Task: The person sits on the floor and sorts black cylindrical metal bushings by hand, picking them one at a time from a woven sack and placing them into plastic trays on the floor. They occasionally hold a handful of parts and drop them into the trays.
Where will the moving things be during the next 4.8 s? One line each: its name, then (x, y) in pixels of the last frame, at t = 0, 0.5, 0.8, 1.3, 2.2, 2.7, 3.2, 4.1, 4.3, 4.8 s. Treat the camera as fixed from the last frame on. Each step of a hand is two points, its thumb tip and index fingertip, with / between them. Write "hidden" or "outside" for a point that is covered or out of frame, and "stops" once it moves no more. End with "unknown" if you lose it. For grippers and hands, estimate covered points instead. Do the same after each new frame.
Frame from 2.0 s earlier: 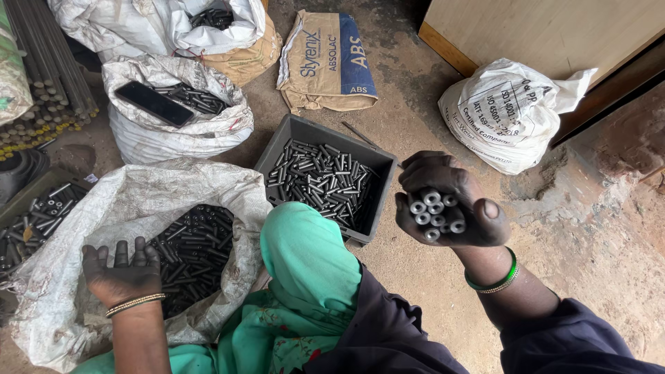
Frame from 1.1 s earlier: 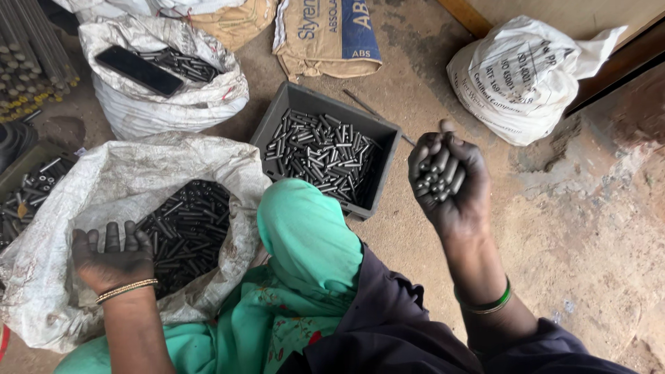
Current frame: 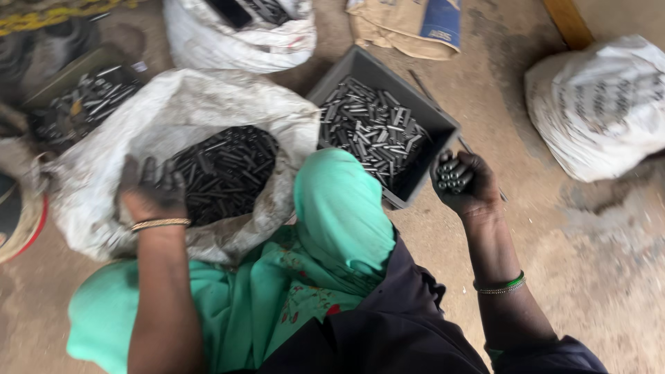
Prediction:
left hand: (126, 155)/(142, 155) (149, 161)/(149, 160) (174, 165)/(158, 167) (254, 175)/(212, 185) (302, 158)/(282, 160) (294, 153)/(272, 150) (291, 157)/(279, 159) (263, 196)/(238, 186) (264, 190)/(217, 192) (272, 183)/(225, 185)
right hand: (461, 154)/(464, 155) (457, 73)/(447, 74) (298, 47)/(297, 38) (306, 61)/(304, 55) (389, 82)/(385, 85) (409, 89)/(402, 91) (402, 88)/(395, 95) (377, 80)/(372, 87) (372, 84)/(368, 91) (364, 92)/(359, 98)

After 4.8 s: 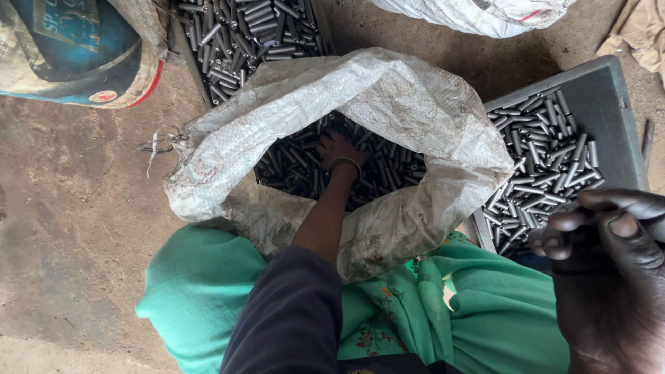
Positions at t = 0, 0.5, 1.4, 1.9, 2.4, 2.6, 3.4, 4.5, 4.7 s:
handful of black metal bushings: hidden hidden (339, 144) (339, 166) (355, 125) (370, 123) (374, 127) (374, 149) (375, 150)
left hand: (374, 152)/(327, 126) (369, 158)/(334, 130) (351, 136)/(351, 131) (348, 124)/(349, 121) (372, 113)/(332, 106) (393, 143)/(348, 107) (343, 122)/(337, 112) (366, 114)/(362, 101) (355, 113)/(356, 90)
right hand: (619, 233)/(595, 223) (611, 226)/(595, 221) (488, 149)/(481, 139) (364, 130)/(343, 122) (371, 115)/(342, 112) (382, 109)/(371, 101) (379, 109)/(368, 109) (387, 112)/(365, 115) (380, 118)/(356, 114)

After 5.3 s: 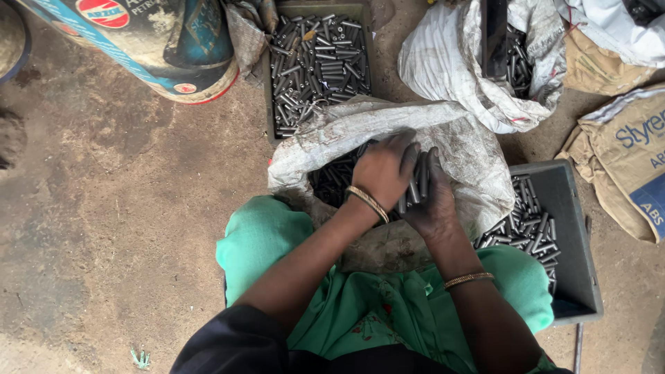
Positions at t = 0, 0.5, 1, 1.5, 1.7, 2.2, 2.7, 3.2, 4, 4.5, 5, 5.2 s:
handful of black metal bushings: (414, 185) (407, 214) (387, 188) (423, 177) (430, 172) (434, 187) (427, 179) (413, 207) (398, 198) (390, 193) (521, 255) (581, 311)
left hand: (417, 150)/(412, 136) (428, 166)/(424, 165) (390, 148)/(388, 141) (426, 177)/(412, 168) (430, 172)/(433, 168) (413, 162)/(411, 166) (443, 204)/(429, 159) (434, 158)/(418, 178) (389, 219)/(412, 169) (388, 222)/(416, 176) (393, 164)/(393, 110) (387, 152)/(385, 109)
right hand: (437, 156)/(411, 155) (408, 191)/(400, 189) (390, 174)/(387, 166) (432, 170)/(426, 168) (436, 160)/(431, 161) (463, 150)/(454, 163) (447, 153)/(413, 157) (413, 180)/(407, 175) (400, 185)/(397, 177) (377, 189)/(379, 173) (545, 246)/(540, 234) (577, 299)/(600, 289)

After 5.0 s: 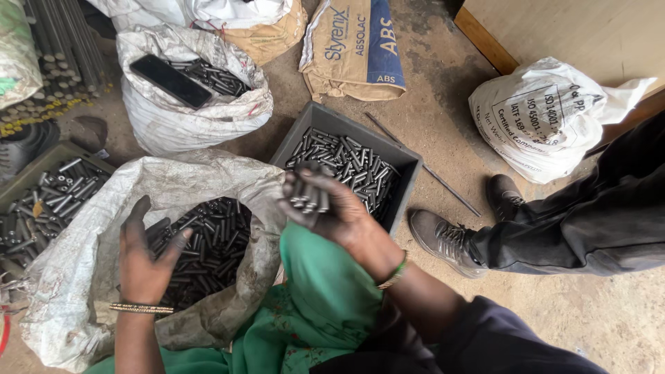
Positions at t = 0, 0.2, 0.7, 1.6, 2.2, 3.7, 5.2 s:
handful of black metal bushings: (308, 196) (367, 188) (455, 199) (316, 82) (270, 169) (499, 241) (416, 183)
left hand: (188, 231)/(143, 199) (179, 227)/(142, 203) (176, 231)/(150, 214) (141, 242)/(125, 232) (152, 240)/(134, 230) (153, 232)/(119, 214) (145, 236)/(118, 225)
right hand: (306, 178)/(304, 173) (355, 186)/(361, 165) (420, 185)/(468, 177) (312, 93)/(316, 40) (256, 173)/(251, 153) (569, 224)/(471, 194) (414, 161)/(411, 159)

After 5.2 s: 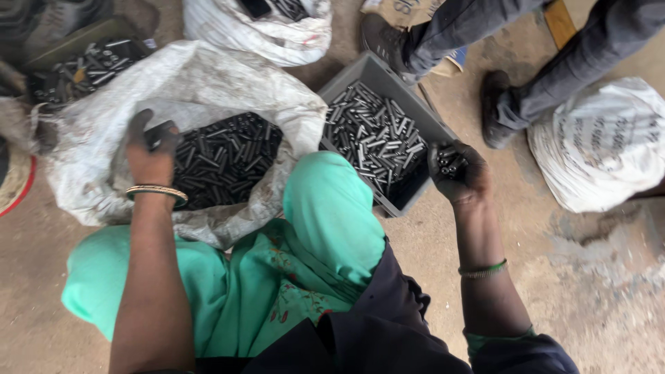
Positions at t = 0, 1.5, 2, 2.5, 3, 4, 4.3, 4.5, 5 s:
left hand: (175, 131)/(152, 111) (244, 219)/(235, 206) (278, 204)/(248, 168) (294, 188)/(249, 171) (287, 182)/(245, 170) (291, 169)/(251, 168) (288, 168)/(253, 168) (289, 169)/(254, 170) (281, 162)/(268, 167)
right hand: (457, 140)/(453, 137) (323, 63)/(322, 47) (314, 94)/(313, 78) (309, 105)/(307, 92) (312, 99)/(309, 85) (302, 109)/(300, 96) (307, 110)/(305, 97) stops

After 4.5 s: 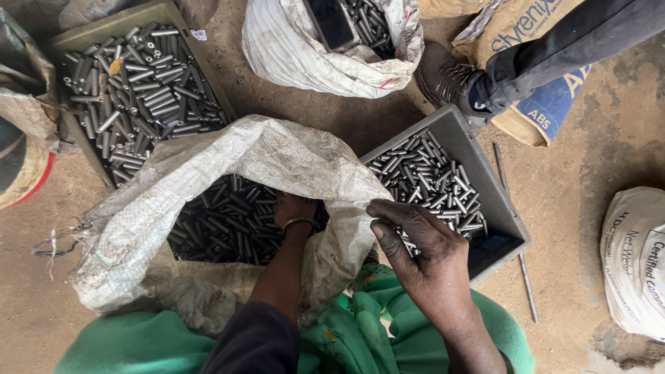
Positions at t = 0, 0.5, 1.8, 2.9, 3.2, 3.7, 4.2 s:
handful of black metal bushings: hidden hidden hidden (285, 192) (289, 194) (300, 196) (304, 198)
left hand: (322, 198)/(284, 189) (314, 188)/(299, 188) (312, 192)/(305, 178) (297, 196)/(267, 180) (298, 199)/(263, 182) (315, 204)/(272, 181) (323, 209)/(276, 183)
right hand: (376, 229)/(377, 206) (373, 232)/(374, 210) (362, 207)/(362, 190) (293, 187)/(281, 198) (285, 192)/(282, 187) (285, 200)/(289, 192) (291, 197)/(286, 190)

